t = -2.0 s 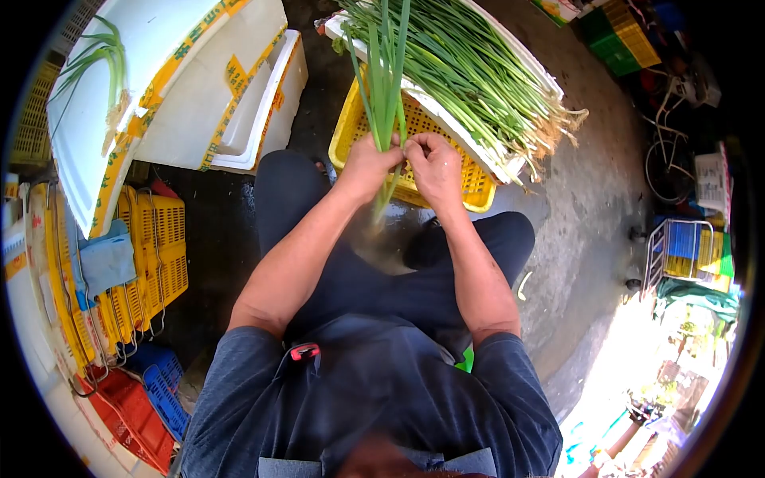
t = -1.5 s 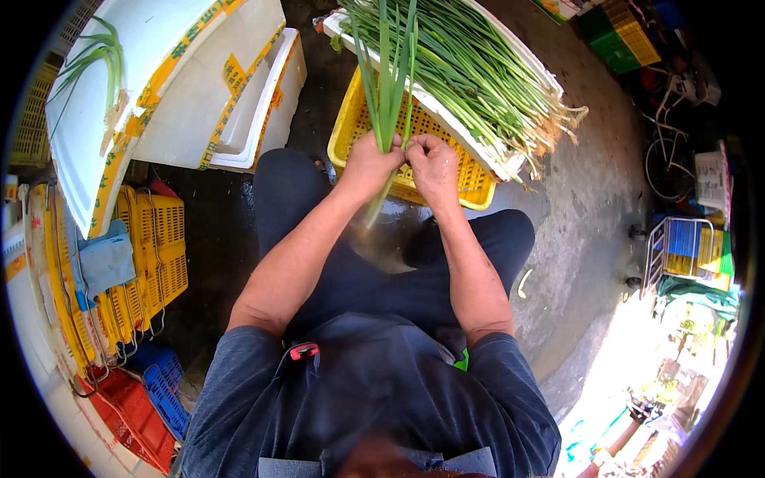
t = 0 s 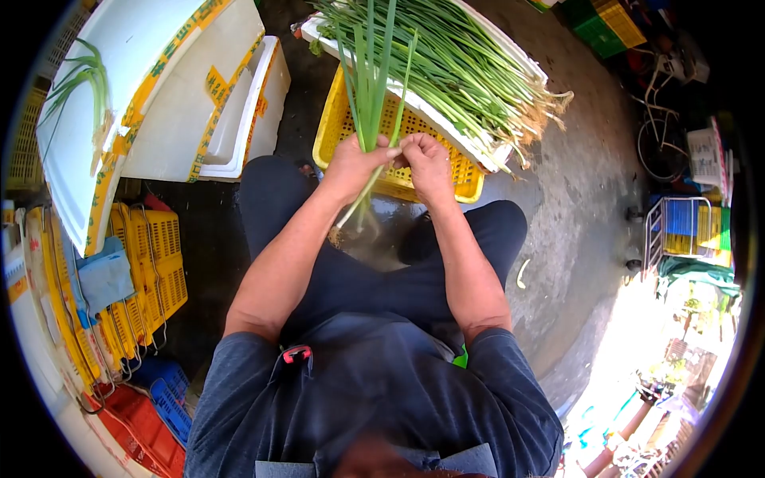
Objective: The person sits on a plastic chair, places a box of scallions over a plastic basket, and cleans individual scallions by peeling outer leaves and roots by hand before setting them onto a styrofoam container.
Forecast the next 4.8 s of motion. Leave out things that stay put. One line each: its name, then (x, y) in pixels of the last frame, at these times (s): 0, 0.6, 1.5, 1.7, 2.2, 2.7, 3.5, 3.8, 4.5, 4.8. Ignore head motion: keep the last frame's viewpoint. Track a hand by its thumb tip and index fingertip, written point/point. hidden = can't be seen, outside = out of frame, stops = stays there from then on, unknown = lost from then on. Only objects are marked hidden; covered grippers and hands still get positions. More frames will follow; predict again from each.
small bunch of scallions: (371, 119) (362, 121) (363, 118) (360, 118) (364, 119) (360, 122) (365, 126) (368, 114) (376, 106) (389, 106)
left hand: (394, 150)/(387, 145) (378, 135)/(378, 137) (384, 140)/(383, 144) (382, 137)/(380, 143) (384, 139)/(384, 144) (382, 138)/(383, 143) (383, 137)/(381, 144) (389, 126)/(388, 134) (399, 114)/(397, 118) (408, 129)/(405, 129)
right hand: (403, 143)/(398, 146) (409, 146)/(406, 147) (395, 134)/(390, 139) (391, 141)/(387, 146) (395, 141)/(390, 141) (393, 142)/(387, 142) (392, 144)/(388, 148) (397, 132)/(393, 136) (408, 119)/(403, 122) (426, 116)/(419, 120)

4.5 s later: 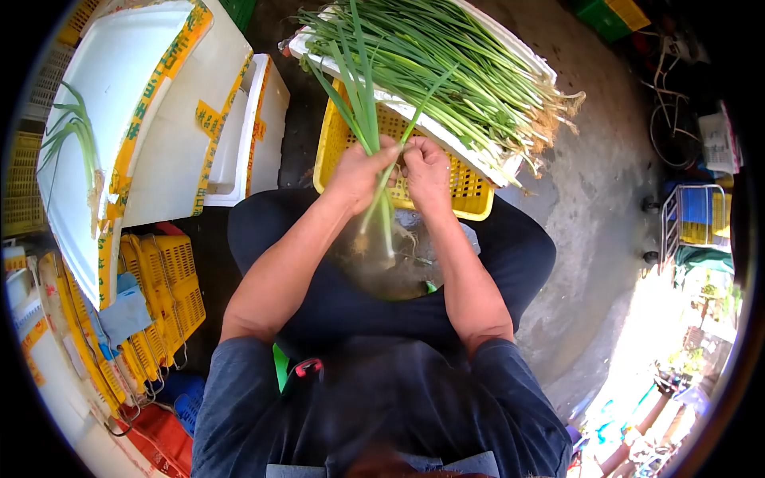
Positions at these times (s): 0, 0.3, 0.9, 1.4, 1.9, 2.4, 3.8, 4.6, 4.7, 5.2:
small bunch of scallions: (371, 134) (384, 134) (383, 132) (386, 132) (384, 132) (394, 137) (362, 127) (338, 121) (342, 120) (360, 118)
left hand: (395, 144)/(394, 147) (407, 159)/(404, 158) (403, 153)/(406, 158) (406, 155)/(409, 161) (406, 155)/(408, 157) (409, 157)/(413, 164) (385, 136)/(384, 140) (359, 123)/(359, 126) (366, 126)/(364, 128) (382, 132)/(382, 135)
right hand: (407, 144)/(402, 147) (426, 142)/(419, 146) (431, 144)/(420, 148) (425, 146)/(415, 150) (421, 149)/(415, 150) (424, 150)/(413, 151) (445, 166)/(439, 164) (457, 175)/(459, 164) (430, 176)/(431, 167) (405, 172)/(399, 175)

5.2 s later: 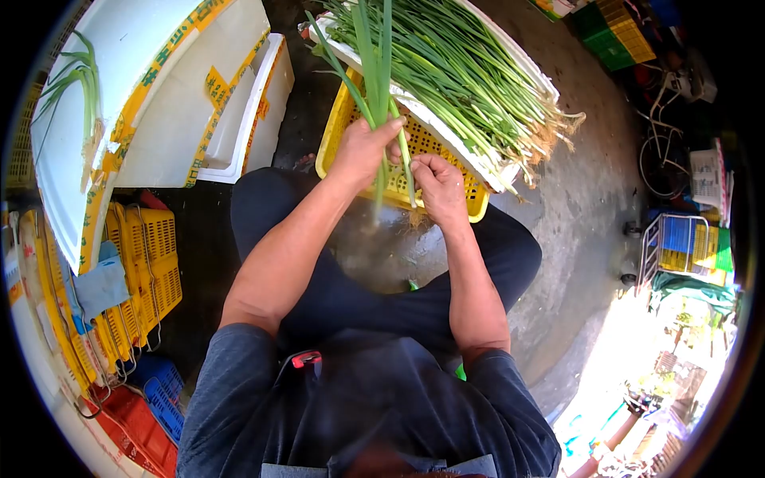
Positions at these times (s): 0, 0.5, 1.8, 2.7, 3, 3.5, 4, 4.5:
small bunch of scallions: (379, 105) (384, 108) (378, 105) (375, 124) (372, 114) (371, 117) (403, 156) (410, 180)
left hand: (400, 121)/(398, 125) (401, 120)/(406, 123) (399, 123)/(405, 115) (385, 112)/(394, 108) (382, 113)/(388, 108) (372, 102)/(378, 94) (317, 72)/(335, 66) (321, 77)/(333, 79)
right hand: (415, 164)/(408, 167) (420, 167)/(411, 169) (400, 189)/(397, 189) (396, 194)/(388, 194) (388, 206)/(391, 209) (430, 224)/(434, 227) (491, 270)/(495, 269) (493, 284)/(496, 285)

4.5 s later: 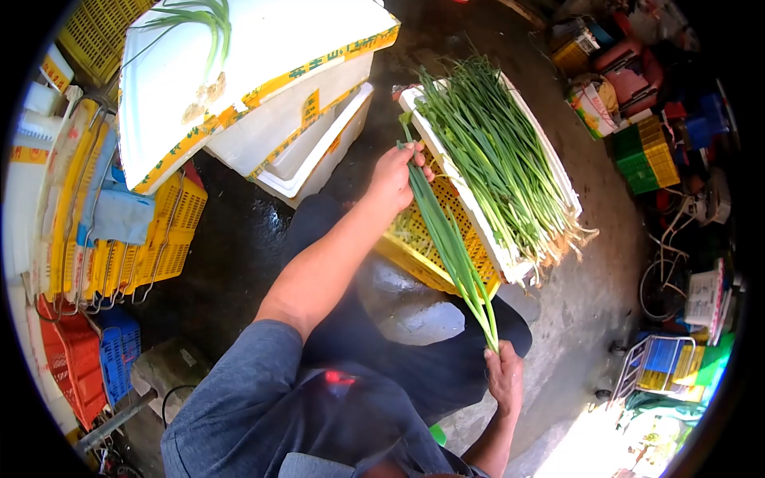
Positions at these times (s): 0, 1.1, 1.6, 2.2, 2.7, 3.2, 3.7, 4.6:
small bunch of scallions: (452, 249) outside (249, 5) (260, 12) stops
left hand: (411, 143)/(419, 148) (457, 227)/(452, 215) (464, 210)/(462, 202) (462, 220)/(455, 211) (460, 225)/(453, 216) (463, 228)/(456, 217) (465, 229)/(458, 220) (451, 227)/(450, 232)
right hand: (491, 350)/(492, 353) outside (257, 23)/(277, 20) (531, 187)/(535, 184) (529, 238)/(537, 234) (529, 229)/(530, 224) (520, 233)/(521, 235) (497, 292)/(493, 289)

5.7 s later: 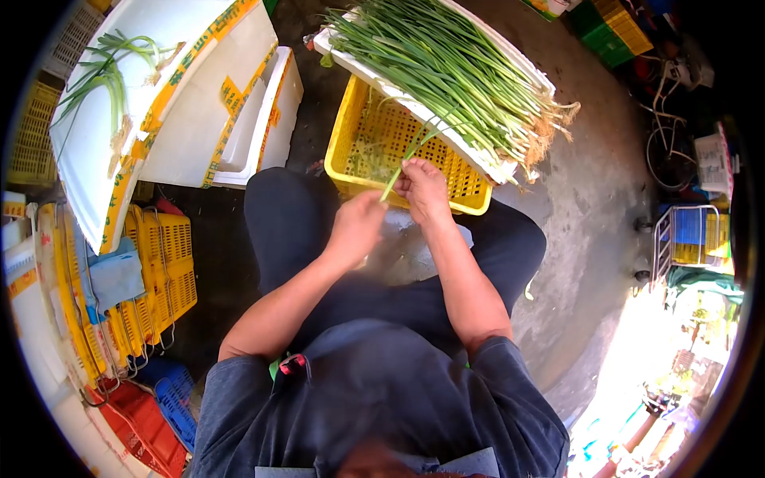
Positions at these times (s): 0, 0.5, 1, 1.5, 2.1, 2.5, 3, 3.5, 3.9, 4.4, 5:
thin scallion: (396, 177) (399, 179) (400, 183) (406, 186) (400, 177) (397, 179) (356, 153) (338, 95) (359, 115) (371, 124) (418, 142)
slender scallion: hidden hidden hidden hidden hidden hidden hidden hidden (480, 114) (387, 117) (441, 139)
left hand: (385, 204)/(386, 199) (394, 188)/(393, 195) (392, 196)/(392, 201) (393, 201)/(392, 206) (384, 192)/(385, 199) (383, 191)/(385, 197) (347, 157)/(358, 165) (354, 93)/(362, 104) (372, 112)/(384, 121) (389, 133)/(396, 137) (422, 168)/(422, 170)
right hand: (406, 163)/(402, 167) (409, 163)/(410, 170) (417, 162)/(416, 168) (448, 150)/(450, 151) (478, 145)/(480, 148) (488, 145)/(487, 148) (436, 166)/(443, 167) (503, 119)/(510, 122) (478, 150)/(477, 155) (386, 205)/(392, 203) (488, 115)/(479, 112)

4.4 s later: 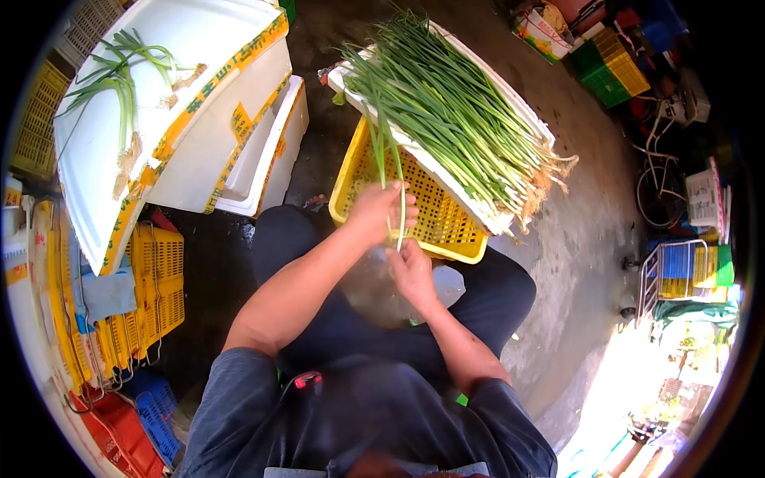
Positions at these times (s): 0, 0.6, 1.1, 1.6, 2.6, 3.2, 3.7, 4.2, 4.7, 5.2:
thin scallion: (381, 173) (425, 195) (437, 209) (423, 201) (370, 156) (382, 166) (379, 162) (389, 170) stops
slender scallion: (397, 167) (447, 194) (464, 209) (450, 206) (370, 142) (384, 155) (385, 154) (392, 161) stops
thick scallion: hidden hidden hidden hidden hidden (455, 148) (403, 168) (409, 171) (407, 179) (409, 182)
left hand: (399, 184)/(403, 187) (427, 221)/(426, 222) (427, 234)/(426, 230) (419, 214)/(414, 211) (388, 157)/(389, 171) (404, 173)/(405, 176) (401, 174)/(401, 173) (411, 186)/(408, 186) stops
right hand: (389, 253)/(394, 252) (494, 173)/(485, 168) (521, 166)/(518, 173) (533, 180)/(536, 184) (500, 167)/(503, 168) (458, 206)/(453, 205) (414, 226)/(403, 228) (415, 201)/(416, 205) stops

